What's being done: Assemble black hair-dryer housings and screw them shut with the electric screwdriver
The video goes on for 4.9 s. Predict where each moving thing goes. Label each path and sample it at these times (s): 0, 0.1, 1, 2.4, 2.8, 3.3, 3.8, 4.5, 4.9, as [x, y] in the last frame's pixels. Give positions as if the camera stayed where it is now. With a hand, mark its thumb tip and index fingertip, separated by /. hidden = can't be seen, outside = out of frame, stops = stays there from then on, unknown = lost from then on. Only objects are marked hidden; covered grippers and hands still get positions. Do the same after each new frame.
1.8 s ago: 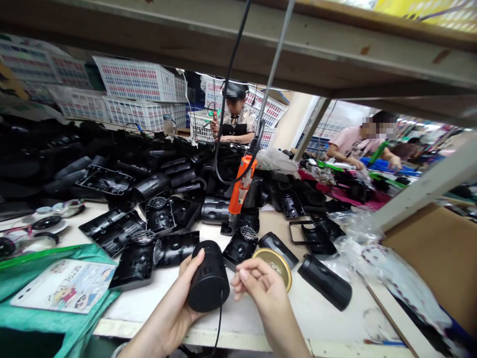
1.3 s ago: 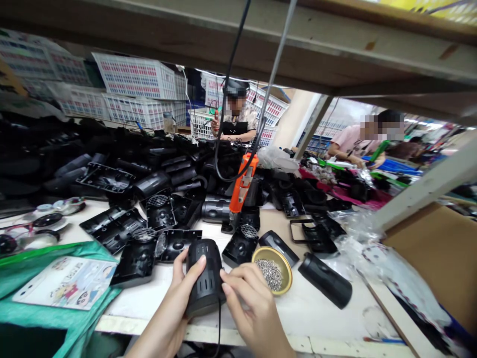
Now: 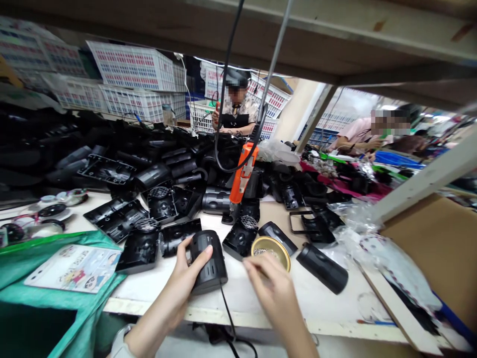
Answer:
black cylindrical hair-dryer housing with cord: [207, 262] [208, 261] [201, 270] [206, 271] [206, 269] [207, 269] [209, 269] [206, 268] [203, 270]
orange electric screwdriver: [243, 174] [243, 174] [243, 174] [243, 175] [285, 190] [278, 234] [265, 246] [258, 203] [248, 177]
left hand: [210, 242]/[197, 237] [211, 242]/[198, 236] [206, 253]/[199, 243] stops
right hand: [248, 263]/[244, 268] [260, 255]/[258, 259] [267, 248]/[265, 253] [251, 174]/[241, 178] [257, 195]/[256, 196] [243, 232]/[244, 233] [229, 249]/[233, 245] [239, 221]/[240, 216] [273, 253]/[270, 253]

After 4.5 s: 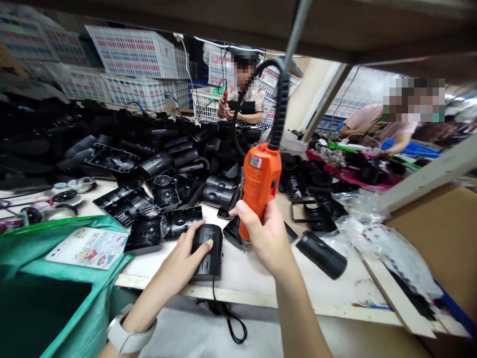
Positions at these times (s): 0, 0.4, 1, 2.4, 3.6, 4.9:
black cylindrical hair-dryer housing with cord: [206, 252] [204, 254] [211, 259] [208, 259] [204, 264] [193, 267]
orange electric screwdriver: [258, 191] [249, 166] [249, 166] [249, 166] [249, 166] [255, 188]
left hand: [207, 238]/[204, 222] [206, 239]/[195, 225] [215, 273]/[190, 234] [205, 265]/[193, 240] [210, 271]/[206, 244] [195, 267]/[191, 241]
right hand: [235, 206]/[237, 203] [272, 240]/[269, 240] [266, 246]/[264, 252] [268, 244]/[267, 248] [196, 264]/[193, 271] [219, 200]/[223, 194]

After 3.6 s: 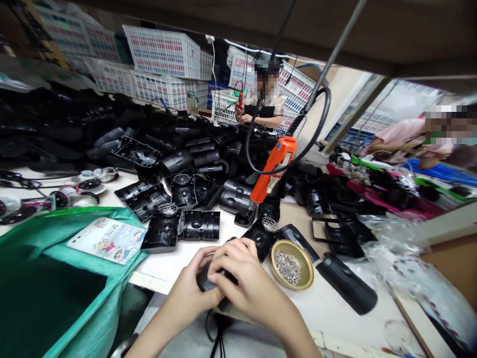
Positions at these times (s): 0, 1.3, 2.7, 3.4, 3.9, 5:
black cylindrical hair-dryer housing with cord: [220, 273] [209, 276] [222, 274] [221, 272] [221, 272] [211, 266]
orange electric screwdriver: [273, 171] [282, 199] [323, 230] [291, 242] [298, 246] [258, 272]
left hand: [227, 283]/[223, 252] [214, 278]/[206, 246] [233, 268]/[215, 243] [238, 273]/[219, 241] [235, 278]/[224, 243] [199, 245]/[205, 237]
right hand: [214, 274]/[213, 283] [249, 210]/[252, 203] [259, 227]/[271, 219] [248, 242]/[253, 234] [246, 244]/[254, 237] [237, 286]/[239, 274]

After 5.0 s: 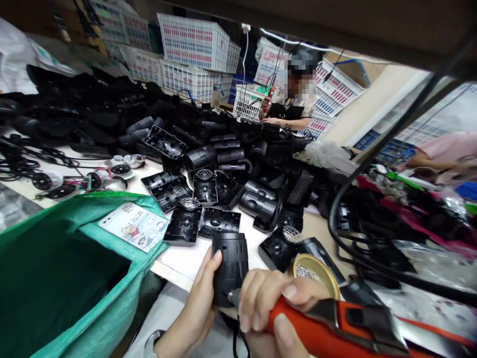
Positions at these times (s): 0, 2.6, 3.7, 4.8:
black cylindrical hair-dryer housing with cord: [230, 270] [217, 269] [229, 264] [227, 265]
orange electric screwdriver: [358, 334] [317, 180] stops
left hand: [220, 247]/[224, 238] [220, 293]/[208, 237] [225, 282]/[219, 237] [224, 279]/[216, 241]

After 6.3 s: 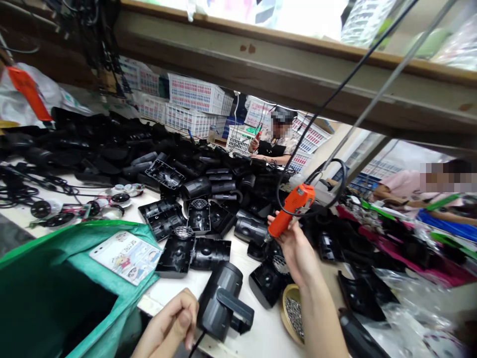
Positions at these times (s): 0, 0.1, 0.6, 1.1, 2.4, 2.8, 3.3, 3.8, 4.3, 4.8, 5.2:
black cylindrical hair-dryer housing with cord: [220, 300] [220, 300] [220, 300] [220, 300] [221, 297] [221, 296] [217, 306] [217, 301] [216, 303] [224, 311] [234, 316]
orange electric screwdriver: [291, 212] [288, 213] [326, 254] [294, 272] [327, 259] [312, 250] [266, 229] [283, 243] [293, 214] stops
black U-shaped bracket: [236, 307] [236, 307] [236, 307] hidden [239, 317] [239, 317] [238, 320] [239, 322] [223, 312] [232, 302] [239, 303]
left hand: [189, 307]/[192, 328] [186, 296]/[187, 323] [193, 303]/[190, 327] [196, 322]/[196, 329] [215, 332]/[228, 299] [215, 332]/[229, 299] [215, 330]/[230, 298] [215, 326]/[229, 297] [197, 292]/[193, 283] [216, 277]/[213, 285] [227, 287]/[223, 284]
right hand: [294, 215]/[281, 218] [284, 220]/[279, 222] [299, 242]/[299, 232] [272, 274]/[261, 255] [306, 248]/[298, 240] [285, 245]/[278, 239] [230, 236]/[235, 233] [253, 239]/[252, 235] [263, 288]/[294, 258] [227, 306]/[225, 283] [241, 291]/[238, 281]

